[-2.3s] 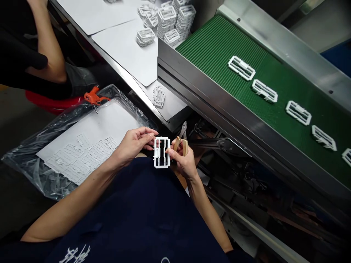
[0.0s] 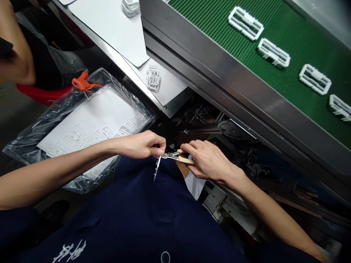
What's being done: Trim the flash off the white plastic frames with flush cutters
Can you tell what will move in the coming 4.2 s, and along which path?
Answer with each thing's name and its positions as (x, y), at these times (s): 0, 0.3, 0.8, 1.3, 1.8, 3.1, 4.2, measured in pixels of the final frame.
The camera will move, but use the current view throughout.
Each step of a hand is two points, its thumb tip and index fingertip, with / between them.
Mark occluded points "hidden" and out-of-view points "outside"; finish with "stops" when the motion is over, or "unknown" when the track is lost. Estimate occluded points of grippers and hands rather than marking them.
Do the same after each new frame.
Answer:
flush cutters with tan handles: (179, 156) (180, 155) (187, 153) (186, 152) (188, 151) (178, 146) outside
white plastic frame: (157, 167) (158, 166) (158, 152) (159, 153) (159, 153) (164, 137) (159, 135)
left hand: (163, 154)/(159, 157) (166, 153)/(161, 156) (164, 135)/(174, 141) (165, 134)/(178, 144) (165, 134)/(178, 142) (164, 120)/(174, 122) (169, 117)/(174, 118)
right hand: (186, 161)/(183, 154) (189, 156)/(187, 155) (190, 160)/(189, 151) (190, 157)/(187, 148) (189, 155)/(188, 153) (163, 152)/(173, 146) (280, 19)/(289, 11)

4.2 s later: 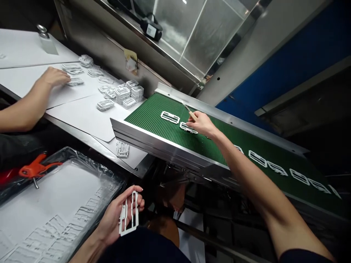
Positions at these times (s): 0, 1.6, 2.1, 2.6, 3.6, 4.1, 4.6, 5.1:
flush cutters with tan handles: (191, 113) hidden outside (265, 251) (206, 213) (210, 219) (213, 215) (208, 213)
white plastic frame: (129, 213) hidden hidden hidden (157, 214) (163, 214) (159, 212) (156, 211)
white plastic frame: (170, 117) hidden hidden hidden (170, 216) (176, 217) stops

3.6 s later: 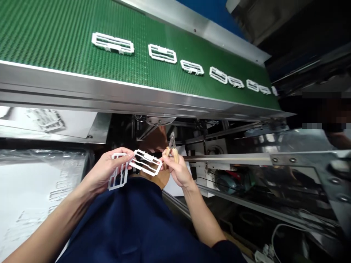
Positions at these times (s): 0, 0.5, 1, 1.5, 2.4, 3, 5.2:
flush cutters with tan handles: (172, 148) (177, 151) (179, 148) (175, 148) (157, 162) (156, 185) (163, 172)
white plastic frame: (118, 172) (124, 168) (120, 169) (116, 169) (114, 164) hidden (123, 188)
white plastic frame: (146, 162) (152, 160) (151, 159) (150, 158) (139, 170) (133, 199) (136, 181)
left hand: (137, 154)/(135, 157) (142, 152)/(138, 155) (138, 152)/(135, 155) (134, 152)/(133, 156) (130, 156)/(131, 160) (135, 180)/(132, 188) (138, 161)/(144, 160)
right hand: (165, 156)/(165, 157) (166, 155)/(170, 154) (167, 153)/(170, 152) (162, 154)/(167, 151) (147, 169)/(149, 168) (164, 188)/(157, 179) (147, 179)/(151, 179)

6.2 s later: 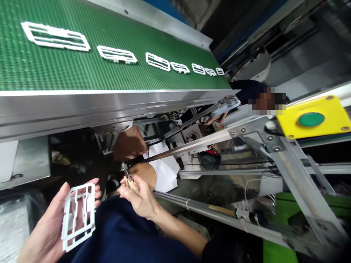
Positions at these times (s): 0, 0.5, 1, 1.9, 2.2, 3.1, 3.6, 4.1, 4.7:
flush cutters with tan handles: (129, 180) (132, 177) (129, 177) (122, 183) (120, 184) (125, 173) (113, 185) (108, 186) (112, 182)
white plastic frame: (77, 223) (80, 218) (77, 222) (79, 226) (78, 228) (76, 222) (80, 210) (79, 209) (73, 212)
white plastic frame: (81, 212) (81, 208) (80, 211) (82, 214) (82, 216) (81, 211) (83, 199) (82, 200) (86, 195)
left hand: (75, 191)/(93, 182) (83, 185)/(99, 178) (83, 188)/(100, 182) (76, 184)/(103, 183) (77, 186)/(104, 183) (73, 184)/(99, 179) (72, 178)/(95, 170) (70, 177)/(94, 169) (71, 178)/(91, 171)
right hand: (120, 190)/(122, 183) (125, 185)/(125, 178) (125, 187)/(126, 172) (119, 192)/(122, 176) (118, 194)/(121, 176) (116, 185)/(125, 181) (101, 202)/(106, 193) (94, 206)/(100, 194) (99, 202)/(105, 191)

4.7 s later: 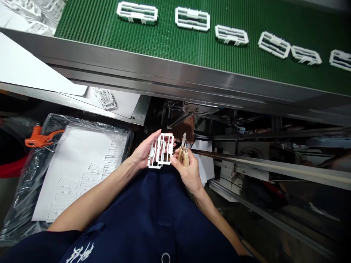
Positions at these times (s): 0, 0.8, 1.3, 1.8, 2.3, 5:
flush cutters with tan handles: (184, 150) (177, 156) (184, 149) (181, 149) (169, 151) hidden
white plastic frame: (155, 154) (151, 158) (148, 156) (149, 156) (155, 150) hidden
white plastic frame: (165, 148) (163, 150) (158, 146) (164, 147) (168, 141) hidden
left hand: (161, 132)/(172, 134) (165, 141)/(170, 137) (154, 140)/(165, 132) (158, 137)/(166, 135) (160, 129)/(167, 134) (86, 185)/(87, 185)
right hand: (172, 158)/(176, 153) (171, 158)/(173, 153) (174, 155)/(177, 154) (172, 154)/(175, 151) (168, 158)/(166, 152) unknown

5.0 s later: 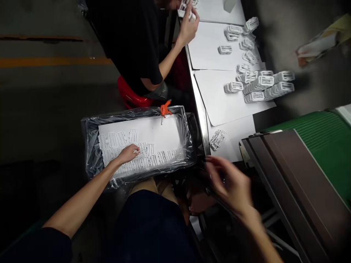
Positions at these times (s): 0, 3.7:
left hand: (140, 153)/(139, 152) outside

